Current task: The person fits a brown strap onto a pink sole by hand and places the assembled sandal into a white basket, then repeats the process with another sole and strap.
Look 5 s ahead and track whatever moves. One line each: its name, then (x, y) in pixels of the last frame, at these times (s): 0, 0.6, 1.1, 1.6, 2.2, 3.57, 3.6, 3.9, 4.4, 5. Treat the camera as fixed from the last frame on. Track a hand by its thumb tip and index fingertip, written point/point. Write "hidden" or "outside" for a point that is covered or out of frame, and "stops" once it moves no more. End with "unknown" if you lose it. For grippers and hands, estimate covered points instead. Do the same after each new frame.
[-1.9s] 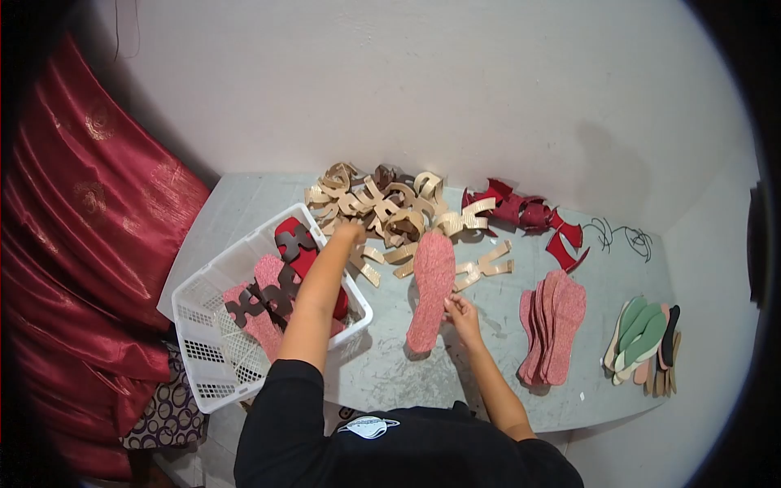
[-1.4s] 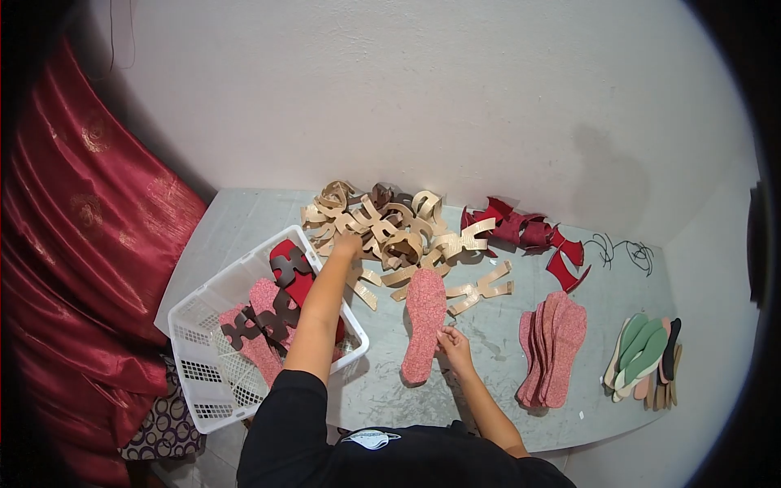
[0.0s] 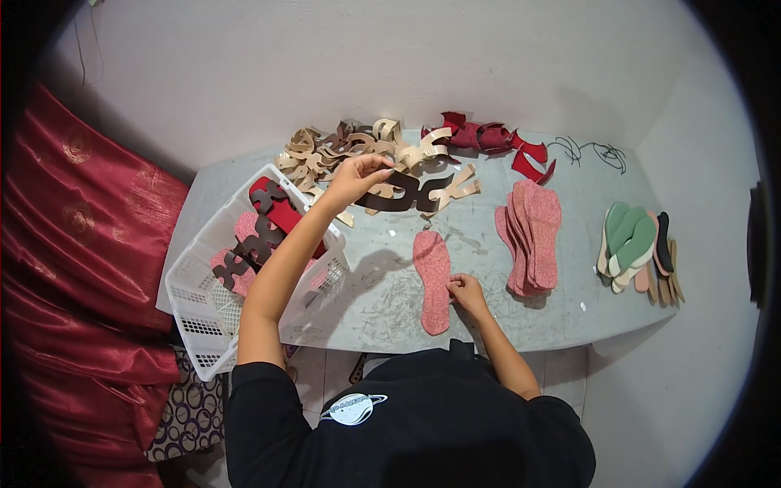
dark brown H-shaped strap: (414, 193) (431, 216) (432, 233) (434, 257) stops
left hand: (390, 172)/(394, 166) (400, 197)/(402, 191) (394, 216)/(397, 209) (403, 238)/(405, 233) (404, 237)/(403, 234) (401, 240)/(398, 237) stops
right hand: (447, 282)/(447, 281) (461, 251)/(457, 243) (473, 232)/(467, 226) (470, 241)/(469, 241) (457, 237)/(465, 240) stops

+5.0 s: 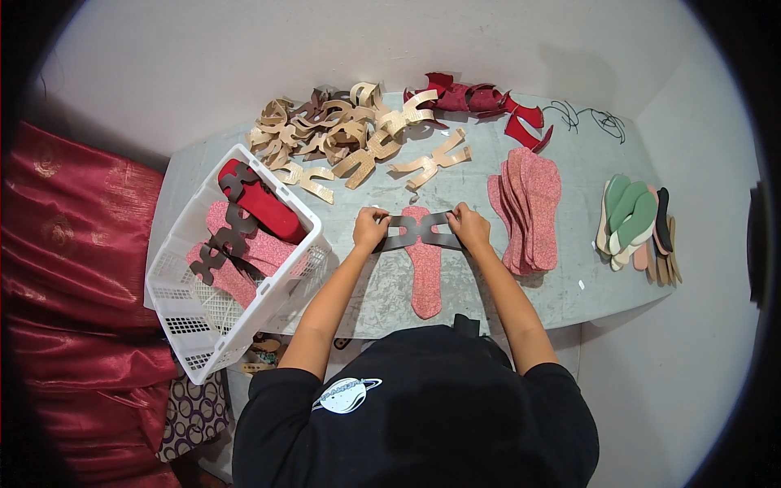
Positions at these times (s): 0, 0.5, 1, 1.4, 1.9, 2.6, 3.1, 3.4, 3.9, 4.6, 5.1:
left hand: (389, 220)/(386, 216) (390, 222)/(398, 219) (389, 225)/(399, 221) (388, 225)/(399, 223) (395, 229)/(400, 225) (413, 225)/(401, 221) (411, 226)/(400, 209) (408, 226)/(395, 204) (406, 226)/(393, 204) (418, 224)/(406, 189) (418, 230)/(417, 201)
right hand: (448, 215)/(457, 214) (448, 216)/(458, 215) (449, 215)/(458, 211) (426, 233)/(425, 215) (426, 234)/(425, 216) (426, 234)/(426, 216) (427, 235)/(427, 214) (427, 234)/(428, 212) (436, 231)/(440, 212) stops

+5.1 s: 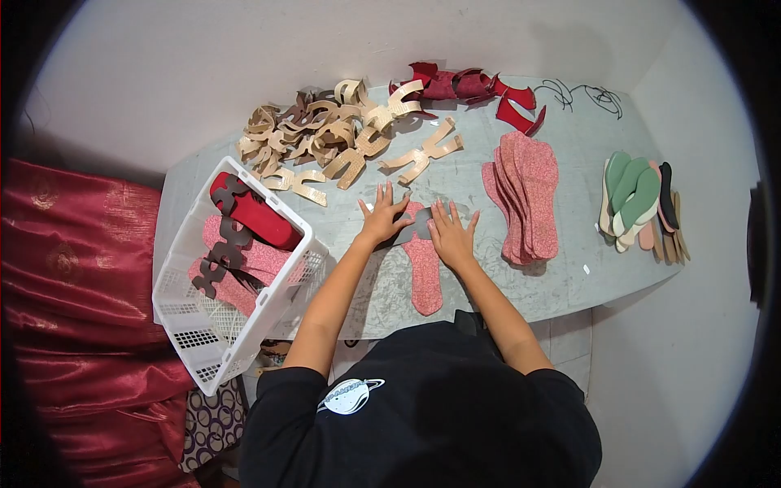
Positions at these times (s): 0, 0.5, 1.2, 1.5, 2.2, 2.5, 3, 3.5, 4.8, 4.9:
pink sole with tan underside: (422, 257) (422, 257) (422, 257) (422, 257) (422, 254) (418, 252) (415, 215) (429, 251) stops
dark brown H-shaped strap: (417, 226) (420, 225) (421, 223) (420, 224) (411, 226) (409, 224) (426, 218) (394, 232) stops
left hand: (413, 226)/(411, 196) (421, 226)/(415, 199) (421, 226)/(412, 200) (421, 225)/(412, 199) (417, 225)/(408, 205) (409, 222)/(406, 209) (386, 218)/(382, 212) (393, 272)/(393, 267) (404, 294)/(388, 255) (404, 292)/(390, 257)

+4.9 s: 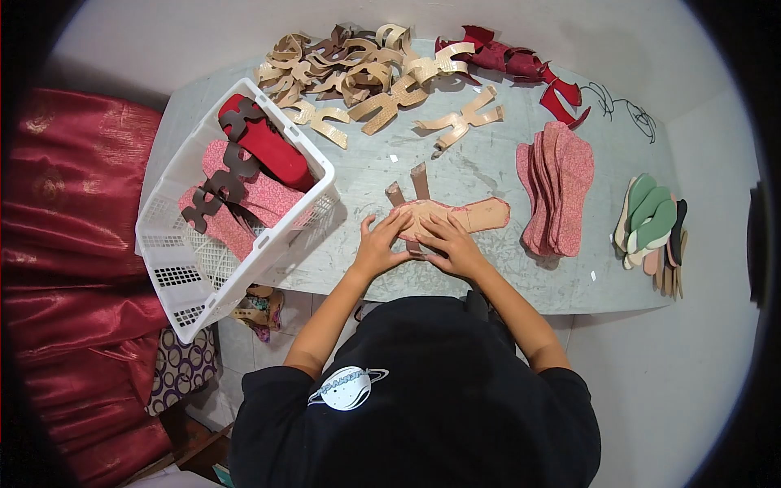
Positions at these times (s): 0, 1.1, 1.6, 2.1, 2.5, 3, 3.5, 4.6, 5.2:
left hand: (417, 257)/(409, 217) (417, 232)/(409, 227) (417, 232)/(406, 209) (421, 232)/(404, 202) (417, 230)/(389, 188) (396, 205)/(373, 179) (398, 193)/(389, 190) (403, 207)/(407, 200) (406, 219)/(413, 206)
right hand: (427, 260)/(419, 237) (427, 261)/(426, 219) (426, 261)/(416, 231) (422, 260)/(410, 241) unknown

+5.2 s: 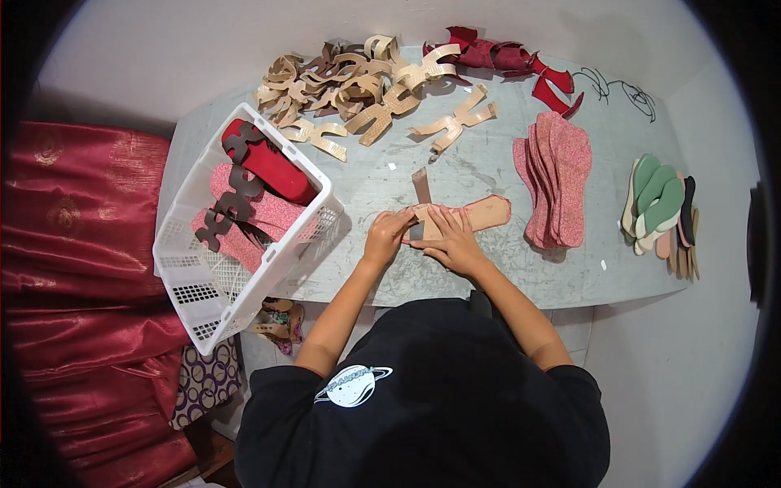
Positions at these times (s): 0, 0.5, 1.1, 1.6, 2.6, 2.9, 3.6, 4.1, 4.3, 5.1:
dark brown H-shaped strap: (422, 199) (422, 200) (420, 203) (418, 219) stops
left hand: (407, 225)/(412, 211) (408, 234)/(414, 218) (407, 241)/(414, 222) (424, 252)/(415, 223) (415, 241)/(412, 222) (415, 239)/(413, 223) (416, 242)/(413, 222) (419, 246)/(413, 221) stops

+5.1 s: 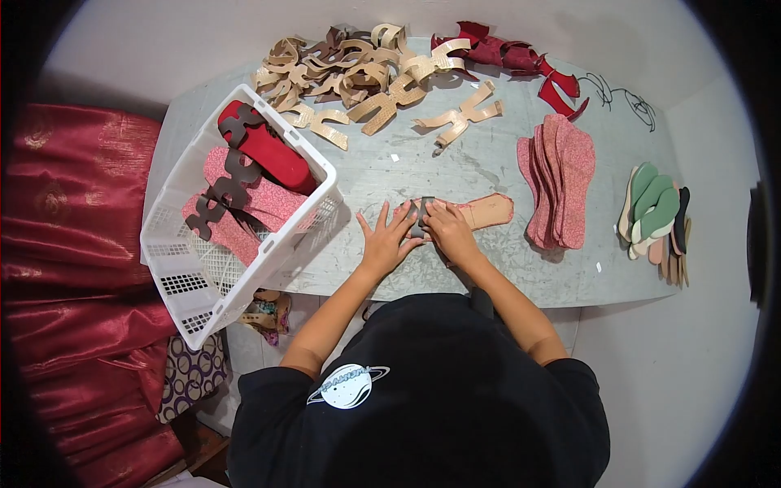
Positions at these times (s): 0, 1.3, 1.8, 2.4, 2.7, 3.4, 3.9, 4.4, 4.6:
right hand: (426, 230)/(426, 218) (435, 230)/(430, 219) (435, 229)/(430, 218) (430, 232)/(426, 218) (428, 233)/(427, 220) (429, 239)/(427, 221) (436, 239)/(430, 222) (466, 255)/(449, 243) (460, 260)/(443, 247)

